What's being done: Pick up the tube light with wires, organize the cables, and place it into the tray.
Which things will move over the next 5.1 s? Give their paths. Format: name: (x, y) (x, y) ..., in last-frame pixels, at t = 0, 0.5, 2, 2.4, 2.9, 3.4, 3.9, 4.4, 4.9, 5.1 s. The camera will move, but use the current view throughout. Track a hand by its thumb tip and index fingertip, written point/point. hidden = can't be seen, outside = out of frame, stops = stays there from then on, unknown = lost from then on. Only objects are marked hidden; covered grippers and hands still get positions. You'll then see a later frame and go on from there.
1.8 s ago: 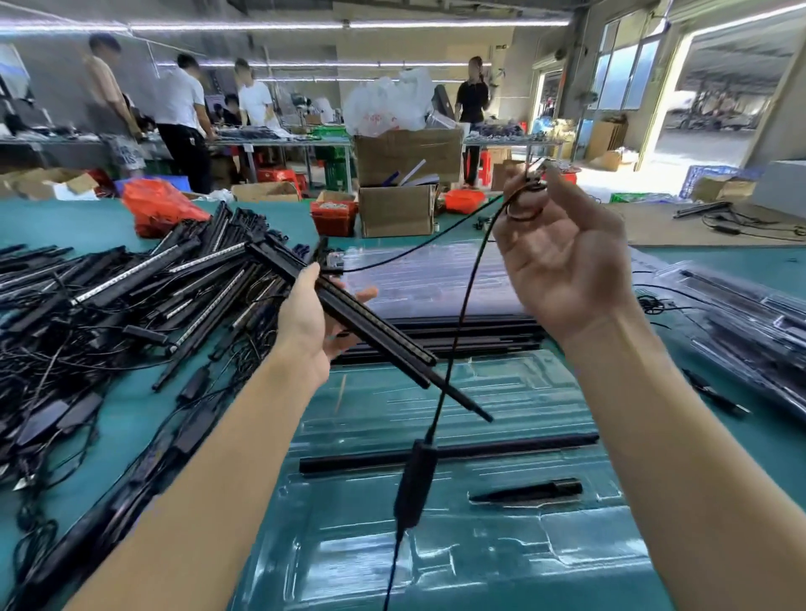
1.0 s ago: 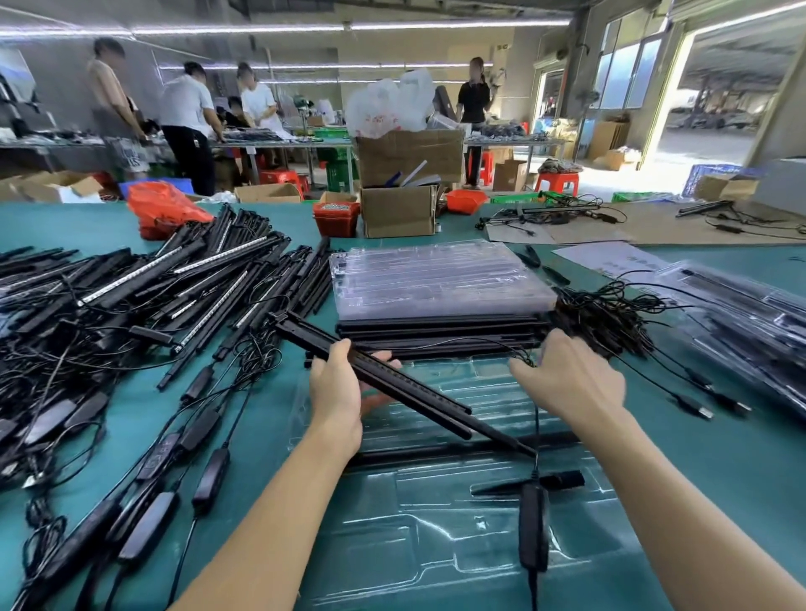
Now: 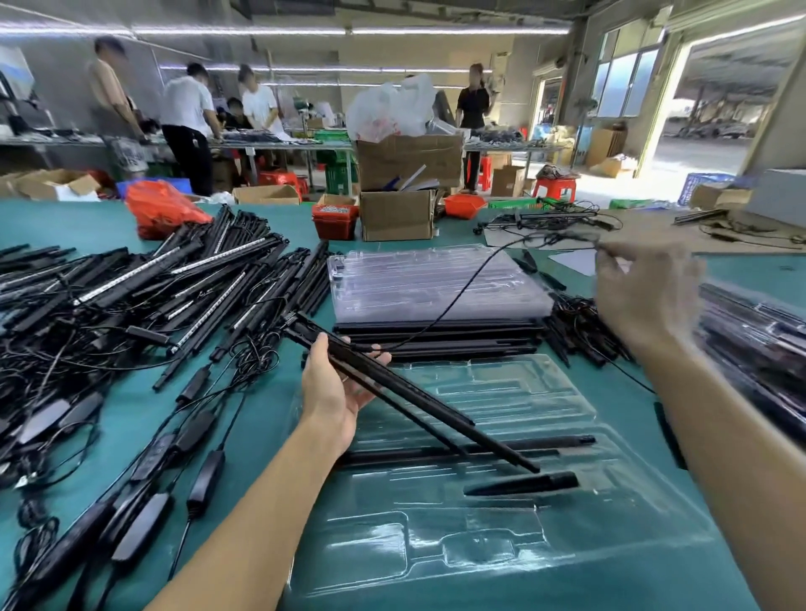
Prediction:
black multi-bar LED tube light with cable and controller: (397, 388) (412, 391) (417, 355) (401, 360) (408, 348) (405, 360) (423, 428) (437, 466) (435, 420) (447, 456)
left hand: (325, 335)/(353, 341) (324, 326)/(349, 330) (287, 328)/(296, 325) (294, 336)/(297, 335) (289, 339)/(314, 328) (291, 344)/(312, 336) (317, 382)/(300, 365) (280, 422)/(293, 414) (316, 400)/(315, 394) (322, 416)/(320, 412)
right hand: (601, 247)/(600, 240) (596, 345)/(587, 341) (644, 349)/(624, 354) (666, 344)/(642, 346) (655, 351)/(631, 356) (668, 356)/(647, 361) (670, 354)/(646, 358) (674, 344)/(638, 357) (651, 299)/(617, 319) (722, 239)/(684, 247)

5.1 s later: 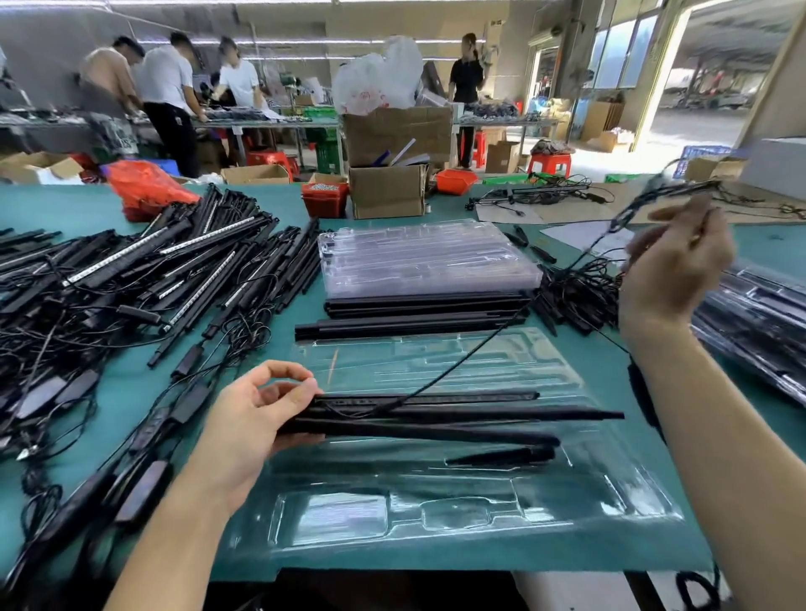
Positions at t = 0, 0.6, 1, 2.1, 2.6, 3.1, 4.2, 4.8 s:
black multi-bar LED tube light with cable and controller: (435, 418) (444, 446) (435, 452) (435, 444) (435, 451) (431, 444) (430, 452) (424, 448)
left hand: (313, 385)/(311, 381) (340, 413)/(331, 408) (348, 470)/(338, 414) (334, 451)/(331, 457) (348, 460)/(334, 454) (382, 420)/(369, 362) (477, 399)/(486, 375) (385, 302)/(381, 313)
right hand: (701, 202)/(664, 210) (711, 240)/(672, 245) (688, 244)/(650, 252) (660, 262)/(621, 276) (623, 296)/(588, 313) (616, 282)/(583, 300) (504, 199)/(499, 196) (496, 299)/(473, 303)

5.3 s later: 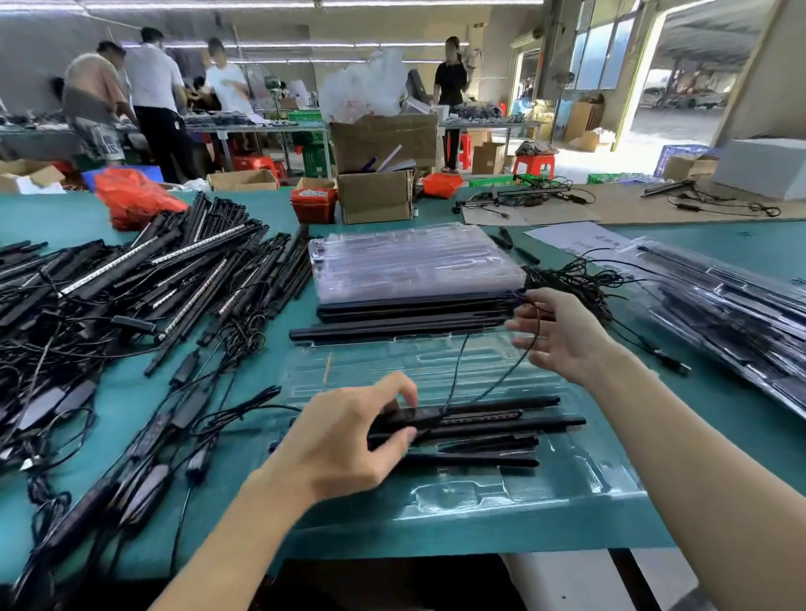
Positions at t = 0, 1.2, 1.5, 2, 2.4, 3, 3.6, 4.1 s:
left hand: (417, 438)/(420, 407) (460, 534)/(435, 517) (457, 363)/(457, 343) (440, 359)/(438, 345) (441, 357)/(432, 346) (430, 357)/(429, 358) (420, 341)/(418, 339) (427, 349)/(431, 347)
right hand: (523, 298)/(515, 315) (523, 325)/(516, 346) (490, 336)/(481, 347) (456, 345)/(458, 325) (458, 340)/(458, 332) (459, 354)/(465, 352) (461, 360)/(467, 355) (456, 355)/(453, 358)

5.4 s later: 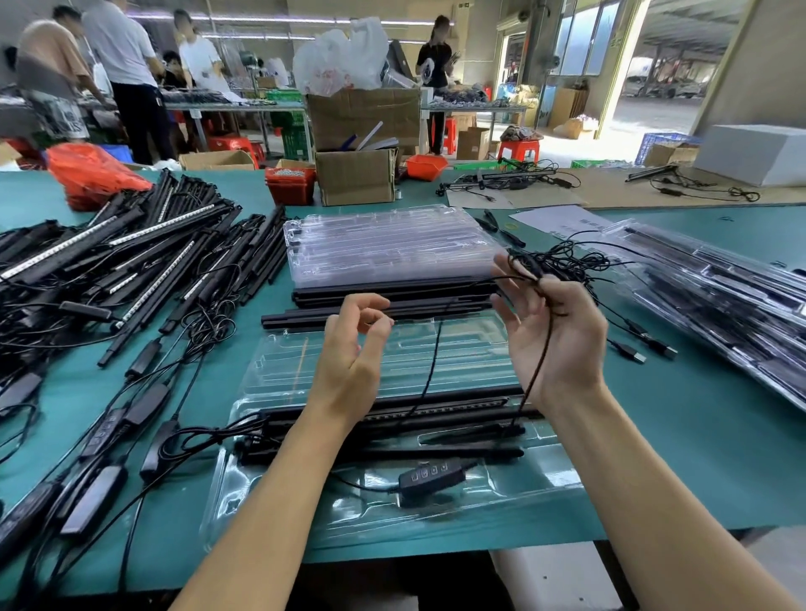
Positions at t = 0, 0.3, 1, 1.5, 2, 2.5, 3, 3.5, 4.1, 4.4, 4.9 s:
left hand: (386, 319)/(395, 307) (403, 341)/(412, 339) (448, 477)/(445, 457) (435, 494)/(441, 485) (433, 477)/(412, 368) (405, 405)/(405, 356) (427, 426)/(428, 397) (438, 492)/(452, 475) (445, 385)/(443, 376) (468, 320)/(463, 309) (417, 374)/(393, 346)
right hand: (534, 281)/(520, 281) (556, 284)/(557, 322) (543, 291)/(536, 331) (536, 291)/(515, 331) (533, 296)/(515, 334) (557, 278)/(530, 318) (538, 283)/(512, 322) (549, 279)/(520, 335) (524, 265)/(489, 313) (489, 271)/(457, 305) (531, 299)/(503, 317)

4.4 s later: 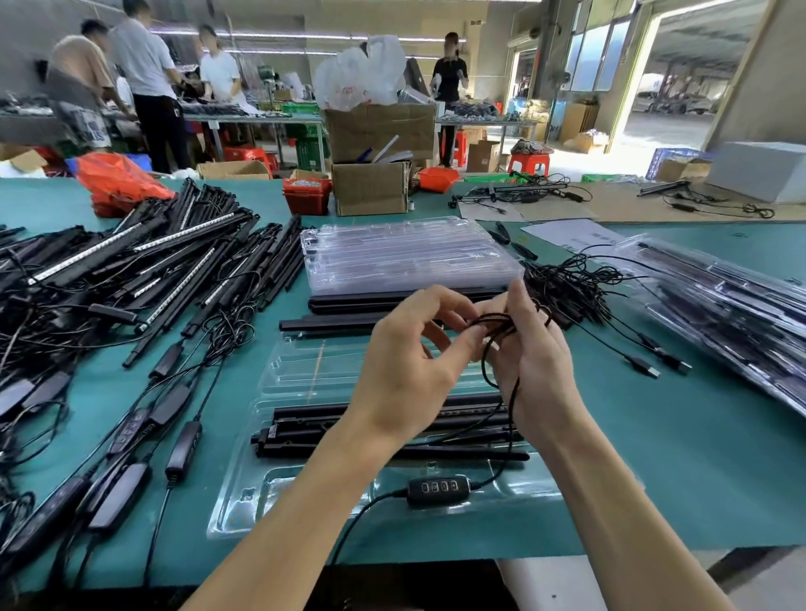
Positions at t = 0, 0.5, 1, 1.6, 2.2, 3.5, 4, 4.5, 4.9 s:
left hand: (486, 330)/(482, 319) (434, 382)/(409, 354) (429, 412)/(394, 361) (428, 415)/(394, 358) (448, 462)/(392, 356) (445, 473)/(393, 359) stops
right hand: (508, 282)/(475, 315) (548, 310)/(520, 328) (553, 322)/(523, 346) (530, 343)/(513, 362) (566, 337)/(524, 373) (493, 464)/(549, 456) (502, 472)/(565, 453) (491, 467)/(531, 452) (492, 456)/(489, 395)

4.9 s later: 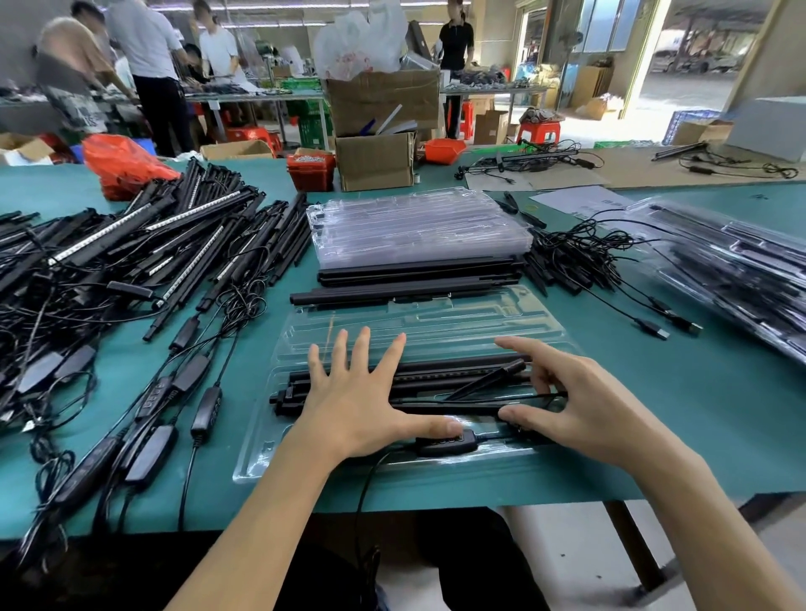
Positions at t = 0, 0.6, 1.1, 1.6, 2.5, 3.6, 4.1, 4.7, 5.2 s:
clear plastic clamshell tray: (419, 379) (419, 379) (419, 379) (419, 379) (419, 379) (417, 364) (413, 347) (430, 390) (432, 385)
left hand: (453, 427)/(403, 330) (453, 427)/(403, 329) (453, 427)/(403, 329) (453, 426)/(403, 329) (454, 425)/(404, 330) (289, 293)/(282, 298) (229, 258)/(259, 287) (317, 398)/(345, 356) (404, 350)/(331, 330)
right hand: (500, 413)/(496, 357) (503, 413)/(526, 383) (503, 421)/(540, 410) (497, 423)/(548, 404) (516, 431)/(542, 409) (514, 432)/(541, 412) (507, 417)/(532, 395) (513, 419)/(535, 375) (519, 413)/(526, 385)

